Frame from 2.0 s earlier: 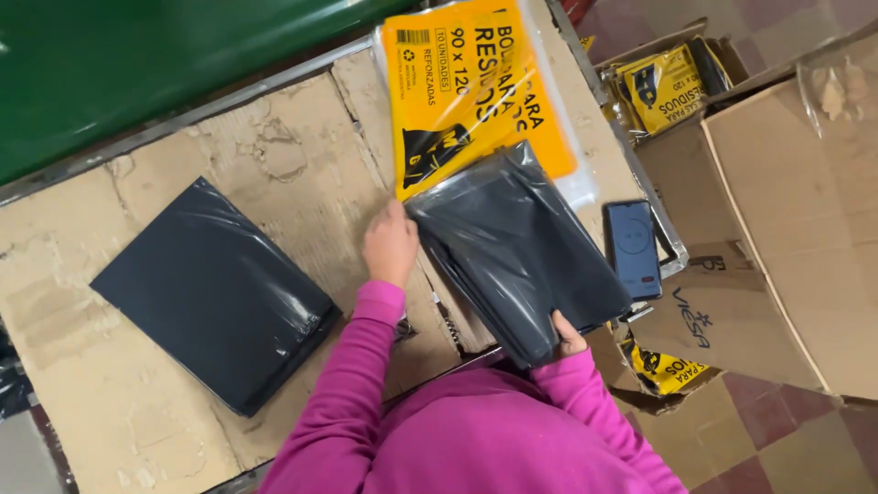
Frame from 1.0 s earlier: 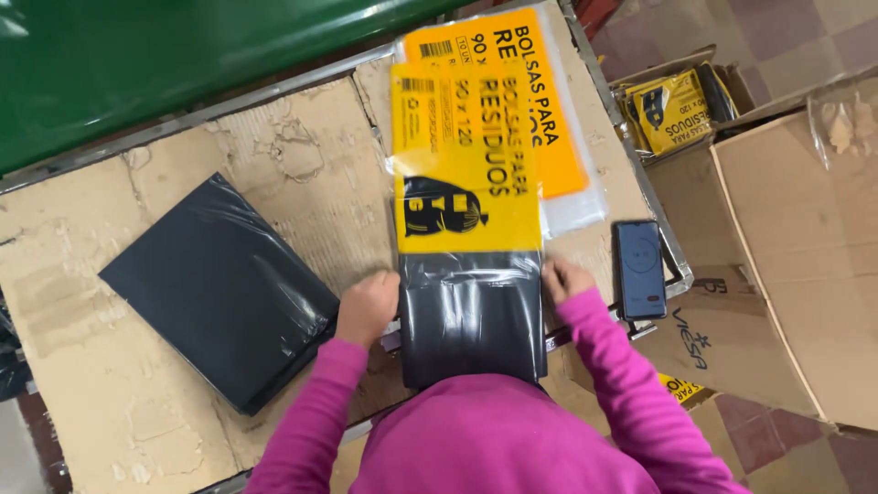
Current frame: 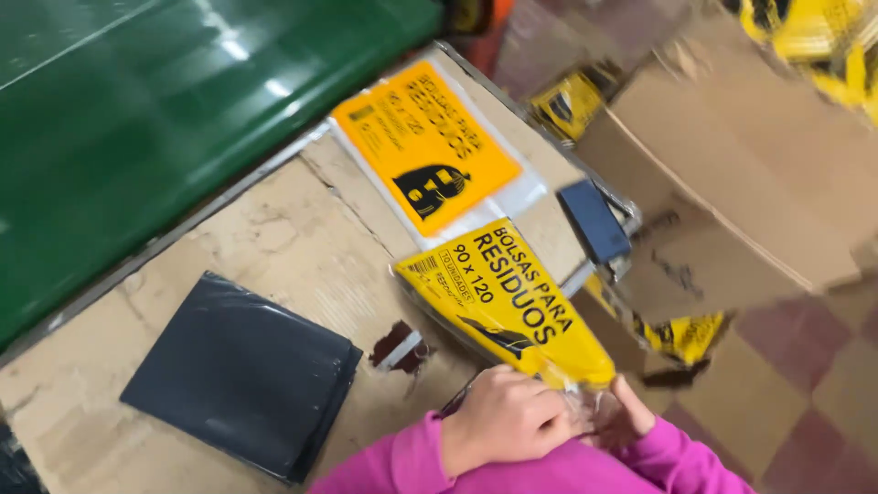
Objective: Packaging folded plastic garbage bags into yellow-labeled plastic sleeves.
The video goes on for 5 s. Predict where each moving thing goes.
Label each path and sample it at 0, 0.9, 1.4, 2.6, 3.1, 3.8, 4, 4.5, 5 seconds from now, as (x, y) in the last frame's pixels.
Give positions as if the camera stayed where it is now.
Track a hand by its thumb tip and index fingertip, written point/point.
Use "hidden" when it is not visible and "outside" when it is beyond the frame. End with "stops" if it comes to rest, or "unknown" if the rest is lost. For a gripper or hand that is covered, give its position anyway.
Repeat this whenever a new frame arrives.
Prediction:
yellow-labeled plastic sleeve: (508, 305) (853, 149) outside outside outside hidden hidden hidden hidden
folded black garbage bags: (244, 376) (244, 376) (244, 376) (244, 376) (244, 376) (244, 376) (244, 376) (191, 348) (183, 318)
left hand: (559, 409)/(541, 420) (740, 335)/(746, 325) outside outside outside (299, 395)/(273, 377) (274, 400)/(248, 376) (294, 398)/(251, 377) (280, 332)/(271, 333)
right hand: (623, 368)/(568, 381) outside outside outside outside (483, 346)/(470, 346) (370, 333)/(358, 317) (319, 323)/(321, 308) (328, 336)/(317, 299)

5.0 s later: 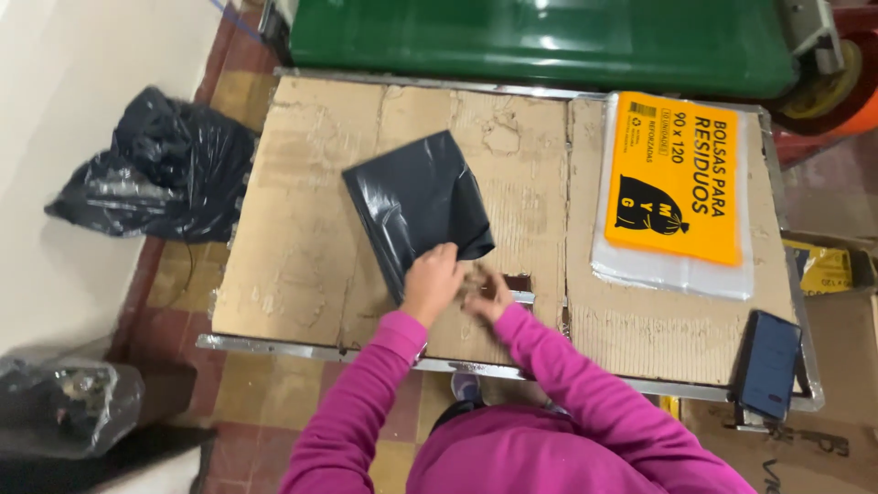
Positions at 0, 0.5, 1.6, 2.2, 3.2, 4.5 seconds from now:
folded black garbage bags: (417, 209) (560, 318) (644, 430) (656, 411) (665, 232) (458, 282)
yellow-labeled plastic sleeve: (672, 181) (672, 181) (666, 201) (676, 187) (452, 185) (380, 161)
left hand: (458, 264)/(453, 259) (619, 287)/(616, 284) (645, 252)/(638, 252) (653, 253)/(648, 254) (432, 241)/(431, 239) (381, 266)/(375, 270)
right hand: (467, 291)/(478, 262) (590, 363)/(591, 351) outside/(710, 486) (734, 479)/(723, 462) (701, 283)/(695, 278) (511, 230)/(508, 228)

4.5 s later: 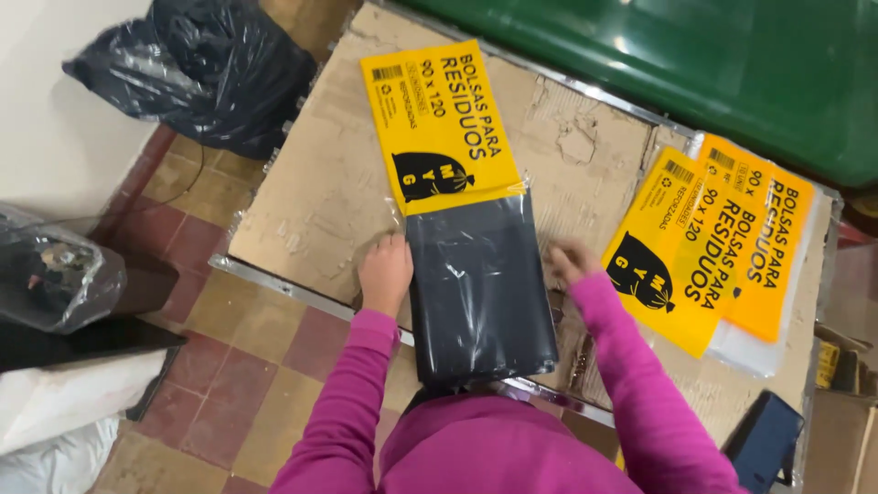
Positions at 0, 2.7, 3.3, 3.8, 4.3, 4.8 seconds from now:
yellow-labeled plastic sleeve: (442, 134) outside outside hidden hidden hidden
left hand: (407, 245)/(400, 247) outside outside outside (639, 471)/(624, 465) (363, 405)/(355, 405)
right hand: (552, 254)/(548, 249) outside outside outside (722, 352)/(734, 326) (535, 236)/(555, 215)

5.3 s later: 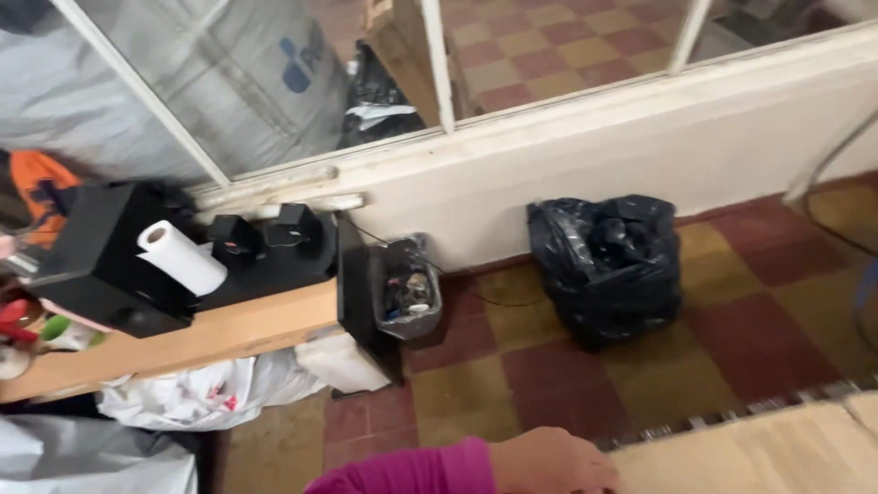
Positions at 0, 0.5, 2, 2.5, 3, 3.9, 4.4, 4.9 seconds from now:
left hand: outside (678, 428)/(687, 430) outside outside outside outside outside outside

